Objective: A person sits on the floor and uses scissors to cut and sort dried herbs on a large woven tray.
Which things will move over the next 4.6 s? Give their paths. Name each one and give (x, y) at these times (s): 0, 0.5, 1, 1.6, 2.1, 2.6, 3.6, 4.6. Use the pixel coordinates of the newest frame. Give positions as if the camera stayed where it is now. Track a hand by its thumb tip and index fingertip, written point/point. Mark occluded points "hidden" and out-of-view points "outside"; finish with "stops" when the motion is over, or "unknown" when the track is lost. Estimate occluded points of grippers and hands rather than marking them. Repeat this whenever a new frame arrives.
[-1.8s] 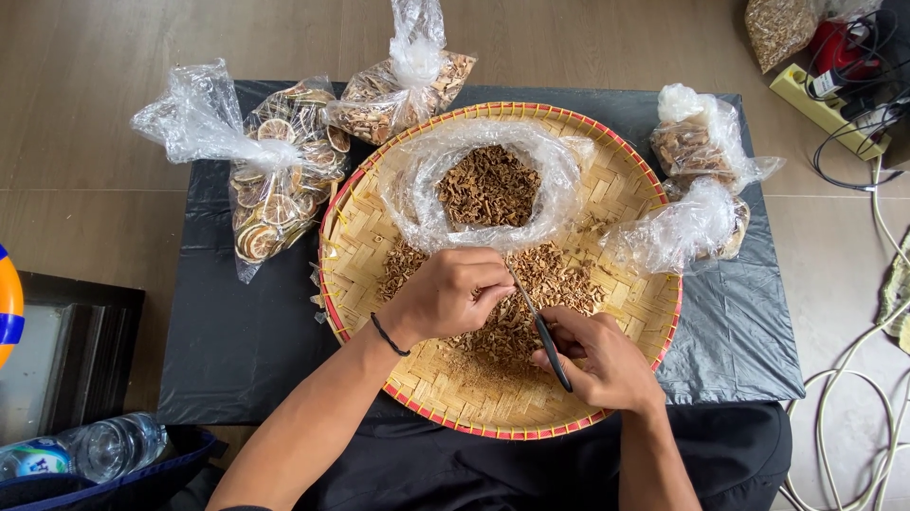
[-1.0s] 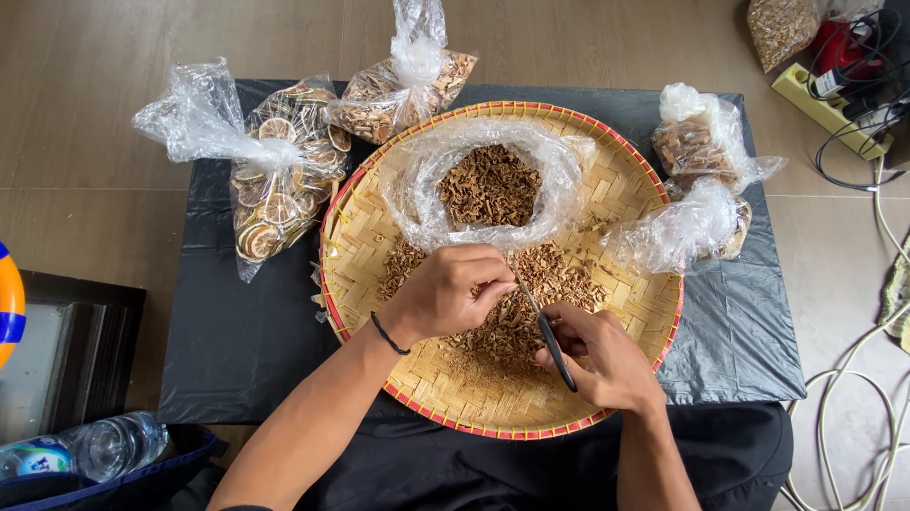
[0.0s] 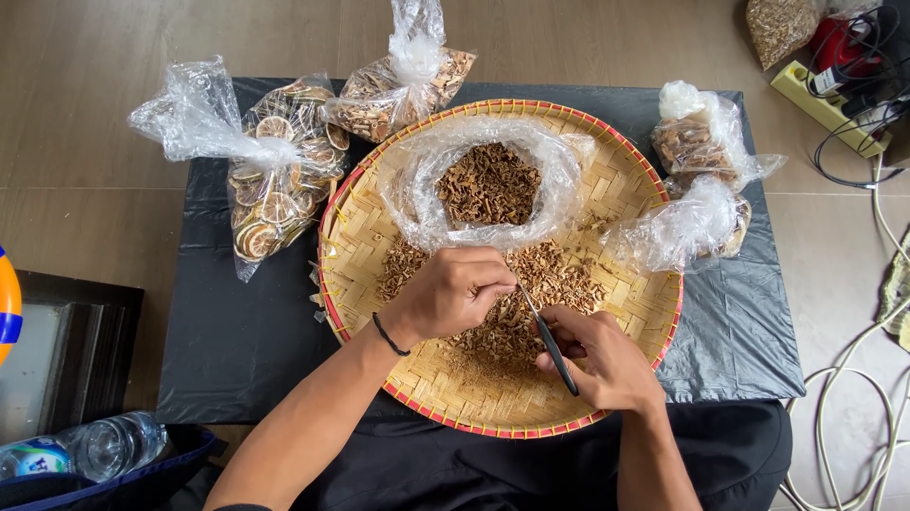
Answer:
black-handled scissors: (543, 328) (541, 325) (540, 322) (579, 294) (568, 298) stops
open clear plastic bag of dark brown herbs: (485, 185) (485, 185) (485, 185) (485, 185) (497, 183) (499, 166) (498, 176) (484, 166)
left hand: (508, 282)/(513, 293) (505, 281)/(512, 291) (506, 284)/(513, 293) (498, 263)/(504, 258) (521, 216)/(541, 176) (556, 211)/(549, 130) (451, 241)/(480, 205) (431, 156)/(468, 161)
right hand: (537, 365)/(528, 340) (536, 359)/(524, 338) (537, 356)/(529, 331) (566, 326)/(564, 299) (565, 329)/(565, 303) stops

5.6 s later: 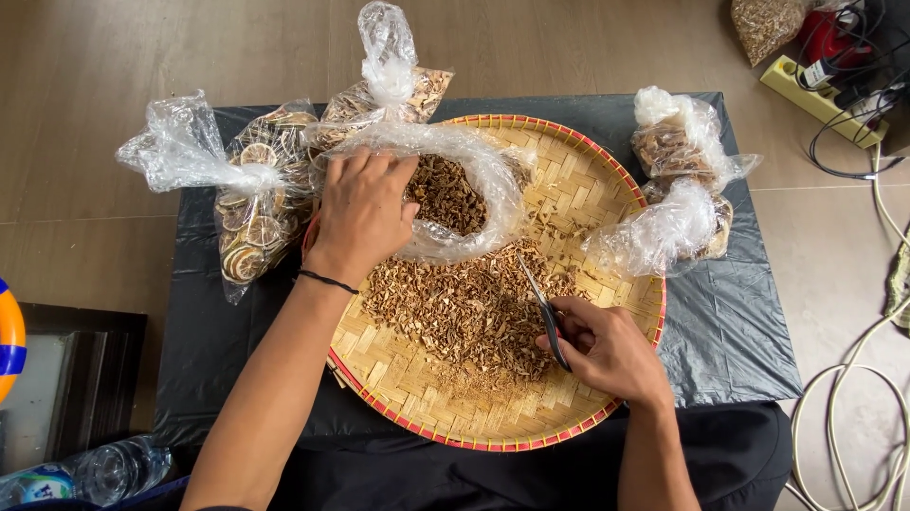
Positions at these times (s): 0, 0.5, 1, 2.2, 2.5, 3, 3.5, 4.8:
black-handled scissors: (547, 312) (545, 312) (545, 313) (525, 333) stops
left hand: (411, 202)/(413, 168) (414, 200)/(416, 189) (419, 196)/(423, 192) (490, 292)/(486, 296) (494, 305)/(491, 303) stops
right hand: (545, 345)/(542, 317) (547, 348)/(541, 318) (546, 347)/(540, 319) (516, 367)/(518, 339) (523, 364)/(522, 342) (518, 364)/(520, 342) (520, 364)/(520, 340) (520, 366)/(523, 348)

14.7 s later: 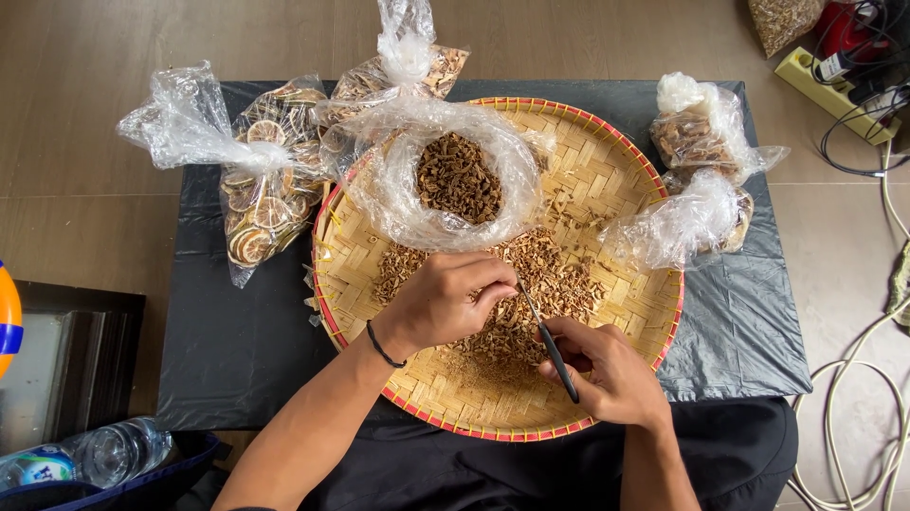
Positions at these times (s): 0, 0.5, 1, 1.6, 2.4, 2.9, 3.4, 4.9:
black-handled scissors: (543, 331) (548, 331) (546, 334) (548, 332) (545, 332) (545, 334) (542, 331) (572, 285)
left hand: (510, 289)/(515, 288) (514, 290)/(511, 289) (517, 301)/(517, 298) (515, 294)/(517, 288) (515, 293)/(514, 287) (513, 293)/(515, 289) (510, 291)/(515, 287) (484, 266)/(498, 272)
right hand: (538, 365)/(535, 344) (543, 364)/(546, 353) (539, 370)/(539, 351) (543, 367)/(545, 351) (538, 365)/(540, 343) (538, 369)/(541, 348) (536, 362)/(536, 340) (584, 323)/(581, 284)

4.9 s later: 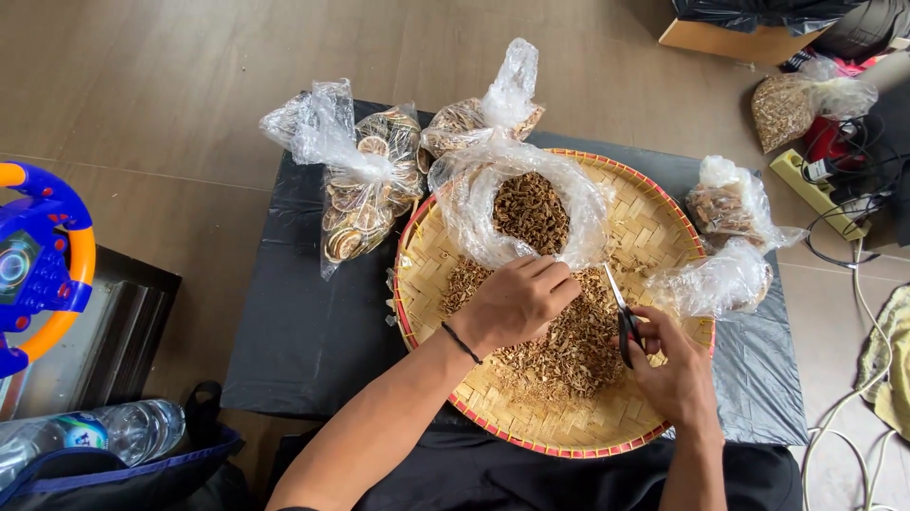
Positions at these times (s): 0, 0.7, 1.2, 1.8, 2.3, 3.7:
black-handled scissors: (623, 311) (629, 306) (627, 303) (653, 313) (628, 279) (601, 283)
left hand: (555, 283)/(568, 289) (541, 287)/(587, 274) (544, 290)/(590, 275) (584, 309)/(632, 302) (582, 252)/(590, 252) (580, 259)/(570, 256)
right hand: (630, 345)/(631, 311) (623, 331)/(630, 304) (618, 328)/(629, 302) (643, 337)/(652, 311) (613, 308)/(625, 272) (609, 320)/(604, 292)

